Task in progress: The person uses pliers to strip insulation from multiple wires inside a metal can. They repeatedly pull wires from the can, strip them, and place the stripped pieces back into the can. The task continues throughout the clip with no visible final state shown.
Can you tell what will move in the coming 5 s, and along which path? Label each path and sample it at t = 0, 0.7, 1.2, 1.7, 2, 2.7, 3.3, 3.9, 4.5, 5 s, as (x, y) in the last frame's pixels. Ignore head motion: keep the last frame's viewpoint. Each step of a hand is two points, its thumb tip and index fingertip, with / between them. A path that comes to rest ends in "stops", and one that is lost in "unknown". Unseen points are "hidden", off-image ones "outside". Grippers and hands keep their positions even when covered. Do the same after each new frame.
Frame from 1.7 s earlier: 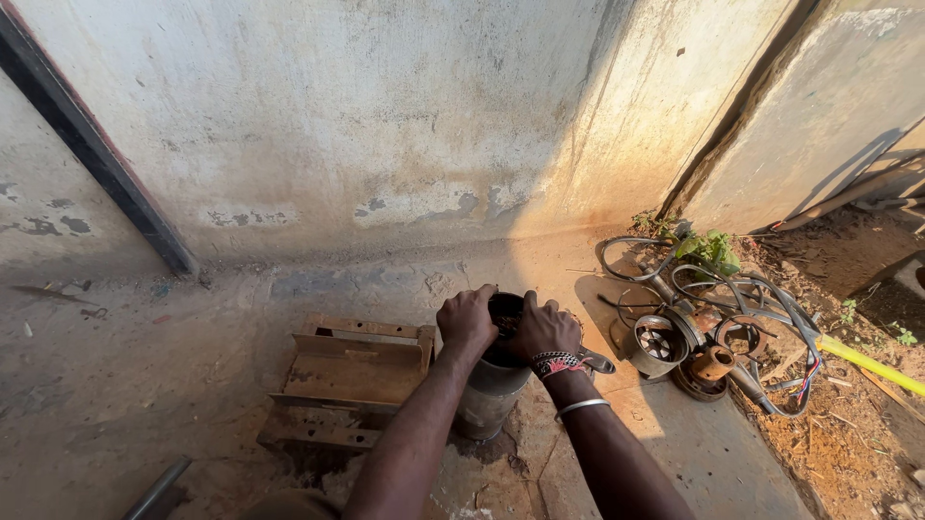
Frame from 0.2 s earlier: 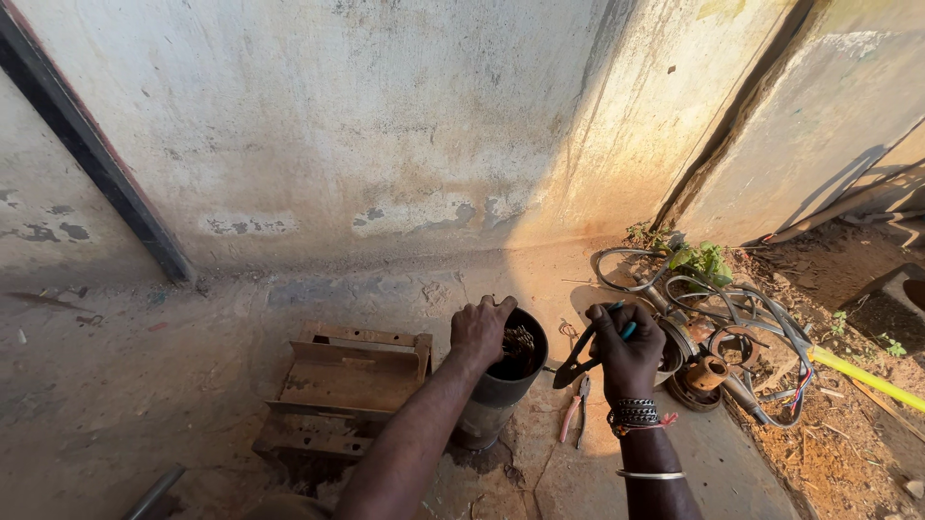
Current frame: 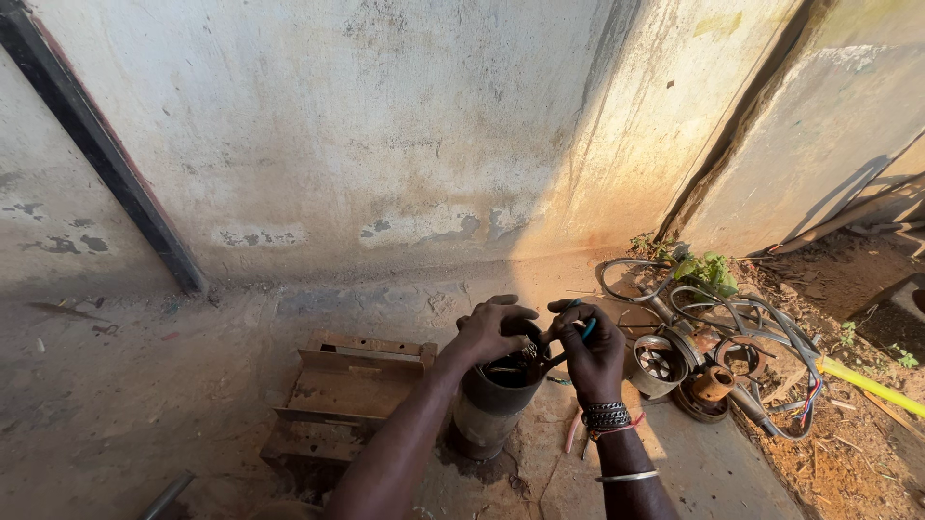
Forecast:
teal-handled cutting pliers: (556, 347) (525, 339) (517, 350) (516, 352) (519, 314) (530, 294) (597, 390) (588, 378) (582, 348) (577, 322)
metal can (motor housing) with copper wires: (497, 391) (497, 391) (497, 391) (497, 391) (497, 391) (497, 391) (494, 385) (499, 391) (510, 363) (526, 378)
left hand: (533, 351)/(535, 308) (498, 271)/(499, 271) (513, 300)/(509, 284) (519, 299)/(516, 284) (539, 337)/(519, 289) (533, 305)/(520, 288) (488, 364)/(501, 300) (489, 348)/(487, 318) (498, 385)/(524, 300) (499, 379)/(526, 308)
right hand: (559, 322)/(561, 314) (545, 390)/(550, 380) (532, 379)/(540, 367) (527, 381)/(534, 370) (509, 362)/(527, 308) (514, 292)/(524, 299) (513, 352)/(521, 315) (521, 340)/(532, 323) (528, 348)/(539, 316) (530, 354)/(541, 318)

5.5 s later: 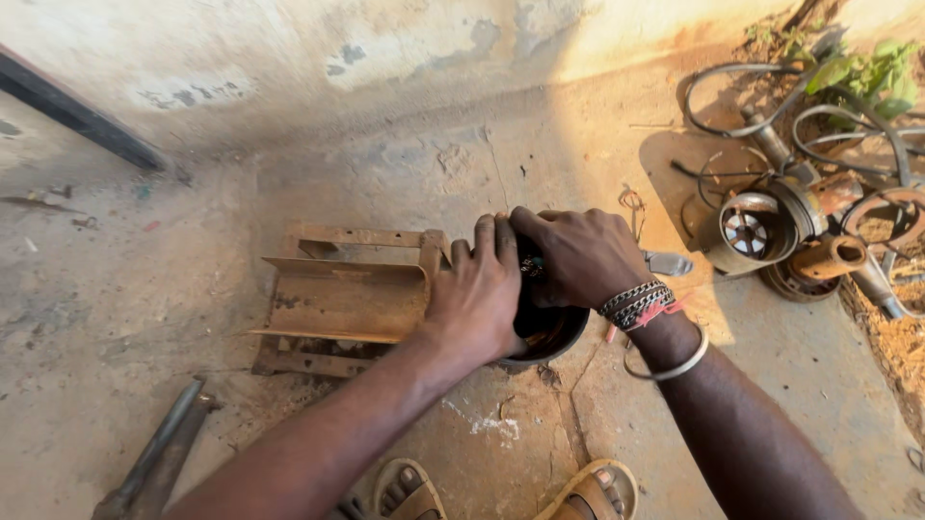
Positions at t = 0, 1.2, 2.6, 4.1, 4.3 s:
teal-handled cutting pliers: (650, 263) hidden (573, 310) (561, 291) (559, 285)
metal can (motor housing) with copper wires: (538, 318) (493, 341) (488, 351) stops
left hand: (511, 343)/(494, 217) (484, 298)/(506, 235) (586, 272)/(584, 265) (572, 359)/(555, 186) (571, 334)/(547, 176)
right hand: (536, 284)/(523, 223) (528, 284)/(544, 233) (575, 314)/(610, 302) (494, 283)/(567, 206) (500, 262)/(563, 218)

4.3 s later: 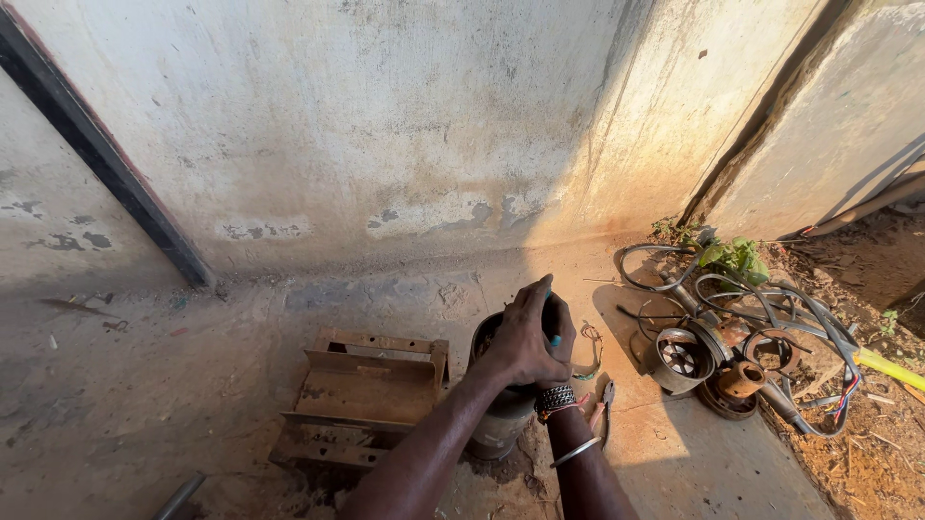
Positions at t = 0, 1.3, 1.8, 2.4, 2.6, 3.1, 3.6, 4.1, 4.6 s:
teal-handled cutting pliers: (554, 341) (614, 397) (619, 373) (617, 377) (612, 377) (609, 370) (591, 377) (627, 382) (578, 364)
left hand: (564, 372)/(543, 272) (504, 354)/(520, 312) (499, 341)/(507, 302) (506, 385)/(530, 300) (500, 387)/(530, 303) (506, 391)/(537, 297) (516, 381)/(532, 312) stops
right hand: (514, 328)/(552, 302) (515, 375)/(539, 314) (535, 349)/(543, 324) (534, 351)/(540, 313) (533, 353)/(541, 313) (534, 332)/(543, 321) (572, 342)/(582, 338) (654, 352)/(667, 365) (601, 386)/(618, 313)

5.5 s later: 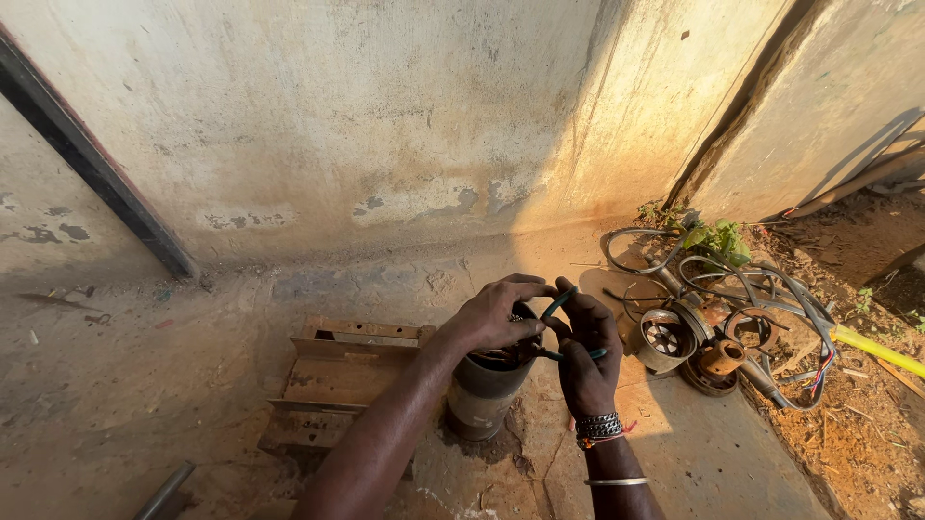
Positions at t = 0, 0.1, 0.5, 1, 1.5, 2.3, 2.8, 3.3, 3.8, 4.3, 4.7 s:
teal-handled cutting pliers: (554, 331) (545, 328) (524, 328) (523, 336) (522, 297) (601, 327) (604, 378) (552, 326) (534, 317) (511, 328) (508, 338)
left hand: (540, 330)/(545, 294) (554, 311)/(554, 291) (538, 257)/(538, 257) (551, 287)/(552, 282) (544, 360)/(524, 264) (489, 356)/(499, 341) (485, 359)/(492, 346) (482, 324)/(490, 313) (543, 318)/(548, 289) (529, 285)/(522, 278) (529, 293)/(521, 284)
right hand: (565, 344)/(575, 296) (557, 338)/(564, 298) (541, 352)/(544, 361) (525, 342)/(531, 356) (494, 327)/(528, 272) (627, 274)/(623, 282) (639, 328)/(648, 340) (569, 329)/(606, 276) (537, 334)/(546, 281) (533, 362)/(552, 318) (523, 366)/(545, 322)

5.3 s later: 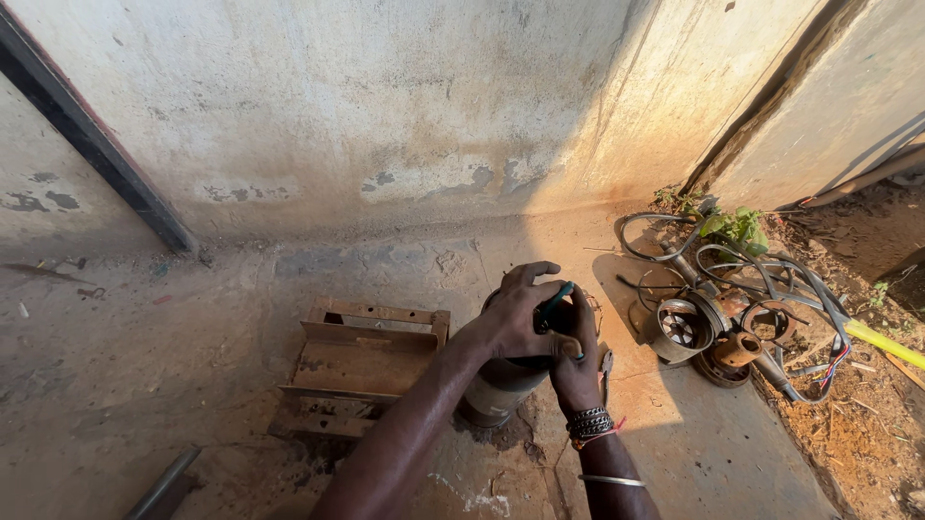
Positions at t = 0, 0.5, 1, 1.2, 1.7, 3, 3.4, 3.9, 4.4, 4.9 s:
teal-handled cutting pliers: (551, 312) (584, 307) (556, 335) (551, 333) (620, 357) (592, 383) (577, 331) (581, 340) (636, 330) (626, 317)
metal can (motor housing) with copper wires: (503, 370) (503, 370) (515, 373) (515, 371) (513, 369) (522, 363) (530, 367) (513, 364) (517, 379) (513, 373)
left hand: (573, 348)/(560, 288) (564, 325)/(562, 260) (508, 353)/(546, 288) (505, 348)/(522, 280) (506, 332)/(513, 293) (541, 304)/(543, 286) (538, 369)/(491, 289) (509, 330)/(523, 280) (510, 359)/(515, 284) (507, 332)/(518, 283)
right hand: (549, 332)/(576, 288) (570, 289)/(590, 270) (527, 358)/(560, 299) (526, 358)/(560, 294) (541, 337)/(553, 309) (557, 356)/(569, 358) (547, 333)/(544, 294) (543, 335)/(562, 323) (552, 361)/(539, 290) (544, 361)/(533, 298)

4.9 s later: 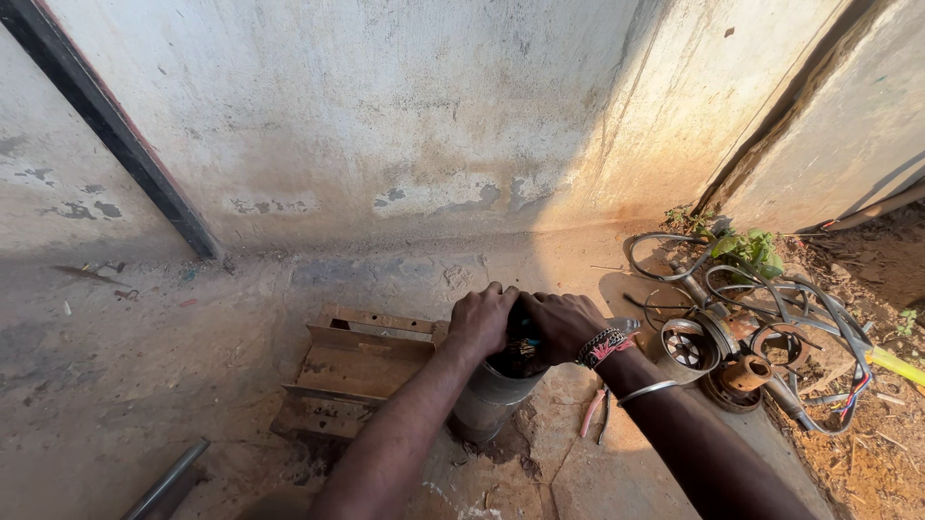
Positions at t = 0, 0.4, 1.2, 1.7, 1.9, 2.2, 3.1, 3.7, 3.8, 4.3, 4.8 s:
teal-handled cutting pliers: (613, 326) (596, 333) (594, 348) (605, 354) (596, 350) (592, 346) (572, 343) (559, 341) (556, 339) (564, 341) (573, 368)
left hand: (498, 338)/(511, 291) (493, 346)/(502, 290) (493, 333)/(499, 294) (488, 333)/(493, 292) (488, 335)/(492, 297) (494, 339)/(496, 295) (500, 367)/(494, 297) (505, 368)/(533, 307) (506, 364)/(533, 308) (505, 369)/(524, 318) (503, 372)/(514, 325)
right hand: (530, 367)/(522, 305) (527, 346)/(524, 299) (520, 318)/(519, 300) (527, 338)/(513, 292) (524, 330)/(536, 309) (516, 321)/(528, 302) (519, 341)/(518, 290) (535, 326)/(545, 310) (535, 325)/(545, 311) (542, 325)/(546, 313) (568, 337)/(574, 332)

